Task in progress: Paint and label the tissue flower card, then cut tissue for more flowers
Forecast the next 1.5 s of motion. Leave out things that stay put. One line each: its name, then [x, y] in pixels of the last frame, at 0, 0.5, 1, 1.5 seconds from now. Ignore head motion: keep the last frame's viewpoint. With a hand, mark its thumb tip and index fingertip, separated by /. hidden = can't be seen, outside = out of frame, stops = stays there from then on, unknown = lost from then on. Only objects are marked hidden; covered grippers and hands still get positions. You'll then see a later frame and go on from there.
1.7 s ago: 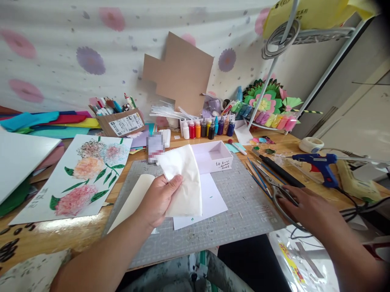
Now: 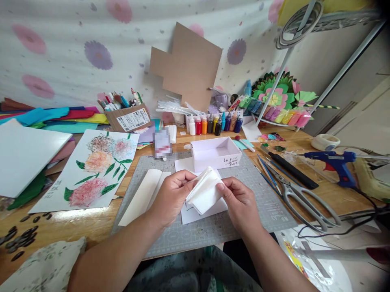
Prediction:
left hand: [201, 180]/[200, 184] [209, 193]/[206, 188] [200, 182]/[192, 193] [204, 184]/[202, 178]
right hand: [219, 184]/[219, 193] [217, 187]/[220, 195] [209, 190]/[214, 175] [209, 190]/[215, 199]

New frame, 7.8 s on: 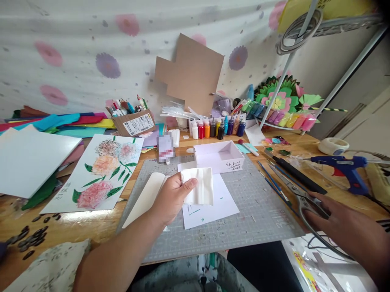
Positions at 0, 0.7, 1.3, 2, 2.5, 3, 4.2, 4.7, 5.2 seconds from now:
large scissors with gray handles: [302, 199] [296, 201] [296, 201] [296, 201] [296, 201] [296, 201] [296, 239] [274, 252] [248, 266]
folded white tissue stack: [199, 186] [206, 192] [210, 201] [204, 182] [204, 175] [204, 183] [192, 174] [204, 176] [218, 192]
left hand: [197, 178]/[199, 171] [206, 191]/[205, 183] [206, 194]/[209, 193] [201, 187]/[204, 181] [204, 186]/[206, 177] [205, 186]/[206, 179] [194, 176]/[192, 166] [204, 179]/[200, 160] [221, 197]/[218, 187]
right hand: [302, 208]/[308, 195] [208, 192]/[209, 197] [221, 194]/[217, 197] [215, 188]/[211, 179] [206, 186]/[208, 181] [216, 185]/[215, 190] [292, 252]/[276, 220] unknown

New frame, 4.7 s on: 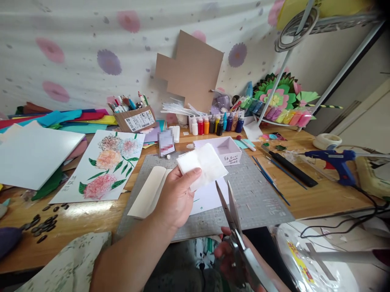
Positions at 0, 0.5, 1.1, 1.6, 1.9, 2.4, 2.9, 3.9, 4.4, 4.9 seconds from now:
large scissors with gray handles: [263, 230] [240, 240] [237, 236] [234, 232] [233, 232] [232, 229] [231, 227] [228, 241] [294, 185] [292, 186]
folded white tissue stack: [203, 166] [215, 180] [215, 182] [214, 181] [213, 180] [212, 181] [215, 186] [202, 176] [205, 176] [220, 191]
left hand: [203, 167]/[200, 152] [219, 184]/[216, 176] [218, 186]/[216, 179] [217, 184]/[216, 173] [217, 183]/[216, 172] [217, 186]/[217, 176] [222, 190]/[222, 184] [208, 178]/[204, 171] [203, 178]/[201, 171] [216, 190]/[216, 185]

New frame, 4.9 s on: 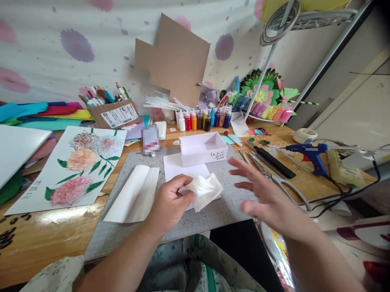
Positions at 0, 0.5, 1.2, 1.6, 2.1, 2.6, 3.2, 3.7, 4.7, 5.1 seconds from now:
large scissors with gray handles: [272, 179] [272, 179] [272, 179] [272, 179] [272, 179] [272, 179] [272, 179] [271, 174] [245, 218] [229, 247]
folded white tissue stack: [204, 190] [184, 176] [196, 192] [194, 187] [200, 188] [203, 188] [210, 195] [201, 177] [187, 166] [196, 171]
left hand: [199, 189]/[200, 184] [190, 177]/[190, 180] [195, 173]/[196, 178] [201, 183]/[198, 181] [185, 184]/[199, 178] [198, 185]/[195, 179] [209, 189]/[205, 194] [198, 173]/[193, 180] [184, 165]/[183, 163] [190, 172]/[191, 177]
right hand: [243, 199]/[237, 161] [227, 180]/[233, 163] [217, 188]/[219, 188] [207, 185]/[211, 184] [216, 184]/[220, 183] [213, 187]/[223, 176] [216, 188]/[210, 191] [271, 173]/[264, 168] unknown

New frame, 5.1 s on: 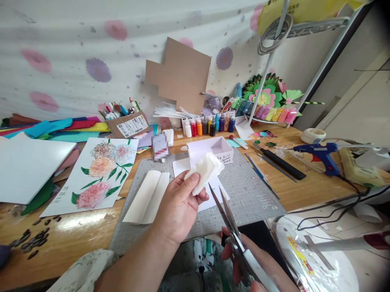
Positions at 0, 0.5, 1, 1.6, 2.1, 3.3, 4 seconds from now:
large scissors with gray handles: [239, 243] [245, 240] [245, 236] [278, 226] [282, 204] [282, 213] [270, 210]
folded white tissue stack: [204, 172] [220, 188] [214, 190] [217, 196] [233, 216] [230, 208] [228, 210]
left hand: [200, 173]/[200, 178] [218, 187]/[213, 194] [216, 188]/[211, 184] [216, 196]/[210, 202] [237, 222]/[230, 218] [235, 214]/[228, 207] [228, 200]/[230, 204]
right hand: [254, 291]/[220, 234] [256, 284]/[229, 224] [254, 278]/[228, 223] [271, 250]/[252, 208] [250, 215]/[250, 185] [246, 213]/[255, 186] [243, 214]/[249, 188]

